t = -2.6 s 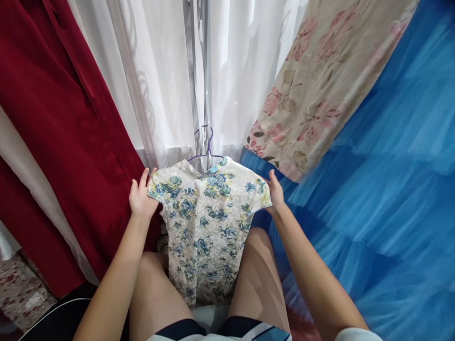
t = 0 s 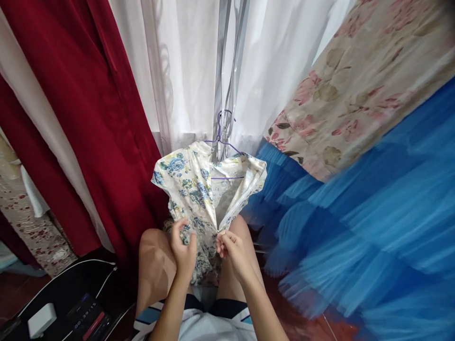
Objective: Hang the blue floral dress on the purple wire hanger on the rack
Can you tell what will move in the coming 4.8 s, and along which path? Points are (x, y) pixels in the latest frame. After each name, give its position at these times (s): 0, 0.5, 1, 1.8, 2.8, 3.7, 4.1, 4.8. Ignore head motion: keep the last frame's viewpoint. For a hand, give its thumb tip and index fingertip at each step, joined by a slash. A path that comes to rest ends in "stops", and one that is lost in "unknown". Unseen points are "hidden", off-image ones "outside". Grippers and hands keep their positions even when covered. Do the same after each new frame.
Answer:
blue floral dress: (204, 208) (208, 202) (213, 208) (219, 209) (219, 211) (217, 209) (221, 203) (165, 234)
purple wire hanger: (219, 156) (219, 156) (219, 156) (219, 156) (219, 156) (219, 156) (220, 131) (196, 181)
left hand: (195, 230)/(188, 220) (218, 241)/(217, 246) (207, 192)/(208, 179) (184, 181)/(184, 186) (189, 196)/(190, 202) (186, 142)/(183, 143) (186, 148)/(189, 145) (239, 174)/(234, 165)
right hand: (219, 235)/(222, 246) (225, 180)/(223, 186) (221, 170)/(224, 177) (224, 210)/(226, 214) (241, 155)/(243, 155) unknown

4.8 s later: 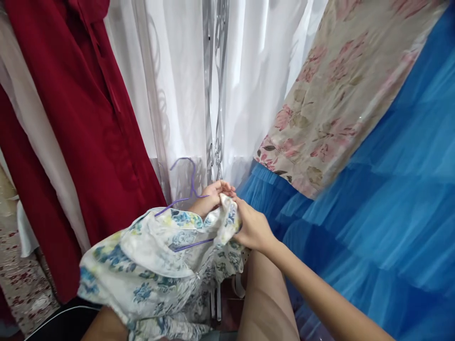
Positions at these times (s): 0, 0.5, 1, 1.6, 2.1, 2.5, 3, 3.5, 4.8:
blue floral dress: (162, 267) (216, 235) (216, 226) (219, 238) (214, 237) (219, 224) (225, 225) (227, 227) (241, 223)
purple wire hanger: (191, 210) (218, 170) (219, 171) (226, 178) stops
left hand: (231, 198)/(226, 190) (187, 212)/(187, 206) (195, 239)/(194, 228) (223, 308)/(224, 288) (208, 291)/(205, 270) (223, 279)/(221, 266) (229, 275)/(233, 280) (216, 230)/(219, 220) (223, 212)/(223, 218)
right hand: (230, 228)/(230, 196) (252, 200)/(257, 176) (258, 196)/(258, 170) (237, 274)/(238, 276) (246, 260)/(252, 279) (235, 272)/(241, 291) (240, 218)/(240, 230) (231, 182)/(226, 192) (249, 246)/(252, 256)

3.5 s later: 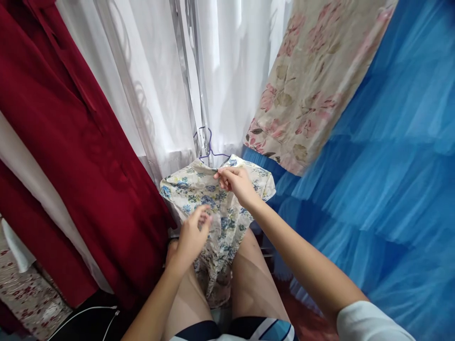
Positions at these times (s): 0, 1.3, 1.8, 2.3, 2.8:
blue floral dress: (219, 213) (235, 208) (252, 210) (254, 274) (259, 272)
left hand: (210, 217)/(212, 207) (215, 200)/(217, 205) (256, 229)/(259, 229) (249, 250)/(247, 267) (228, 260)/(222, 266)
right hand: (218, 169)/(215, 179) (245, 228)/(249, 237) (241, 264)/(230, 236) (265, 273)/(256, 267) (280, 259)/(256, 244)

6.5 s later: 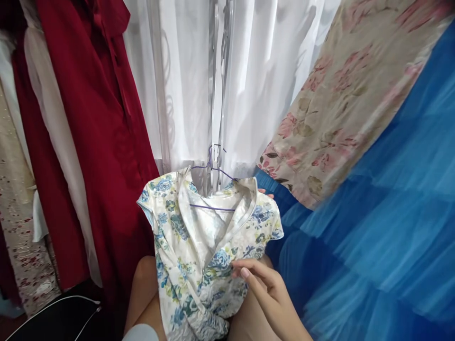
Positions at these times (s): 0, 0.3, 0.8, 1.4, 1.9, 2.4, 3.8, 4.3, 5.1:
blue floral dress: (205, 246) (203, 242) (200, 236) (203, 231) (206, 225) (200, 232) (202, 223) (211, 257) (224, 249)
right hand: (244, 271)/(233, 264) (233, 259)/(227, 256) (214, 259)/(216, 274) (211, 267)/(213, 280) (211, 281)/(215, 288) (213, 242)/(215, 255) (208, 213)/(215, 219) (216, 256)/(220, 251) (251, 188)/(251, 191)

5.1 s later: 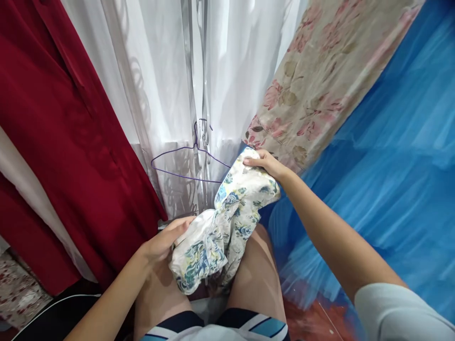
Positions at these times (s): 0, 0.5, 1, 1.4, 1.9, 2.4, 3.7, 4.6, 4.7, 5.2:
blue floral dress: (222, 227) (207, 221) (202, 229) (197, 211) (203, 205) (205, 208) (200, 215) (199, 216) (199, 214) (213, 206)
purple wire hanger: (196, 164) (196, 164) (196, 164) (196, 164) (196, 164) (196, 164) (223, 151) (209, 162) stops
left hand: (195, 226)/(205, 228) (172, 213)/(170, 219) (158, 212)/(161, 220) (140, 174)/(147, 174) (165, 152)/(170, 148) (174, 160)/(169, 168) (166, 172)/(187, 172) (192, 264)/(191, 244) (188, 263)/(186, 244) (215, 246)/(217, 248)
right hand: (242, 163)/(243, 166) (219, 167)/(219, 170) (213, 166)/(212, 173) (214, 167)/(211, 170) (222, 162)/(215, 169) (256, 170)/(241, 178) (236, 180)/(243, 162) (211, 232)/(212, 243) (212, 229)/(214, 243) (216, 244)/(224, 257)

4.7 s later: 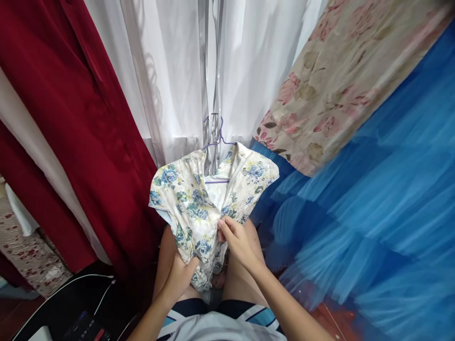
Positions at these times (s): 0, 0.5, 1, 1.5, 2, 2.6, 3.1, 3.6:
blue floral dress: (208, 208) (221, 201) (213, 202) (217, 209) (235, 207) (247, 215) (243, 250) (215, 217)
left hand: (195, 253)/(194, 236) (222, 240)/(224, 242) (217, 249)/(215, 253) (212, 149)/(215, 156) (200, 187)/(198, 195) (240, 203)/(251, 208) (223, 234)/(218, 236) (163, 180)/(173, 178)
right hand: (220, 223)/(222, 237) (223, 238)/(231, 250) (228, 155)/(232, 163) (224, 171)/(226, 178) (251, 189)/(249, 195) (235, 230)/(227, 222) (246, 234)/(237, 231) (246, 181)/(242, 172)

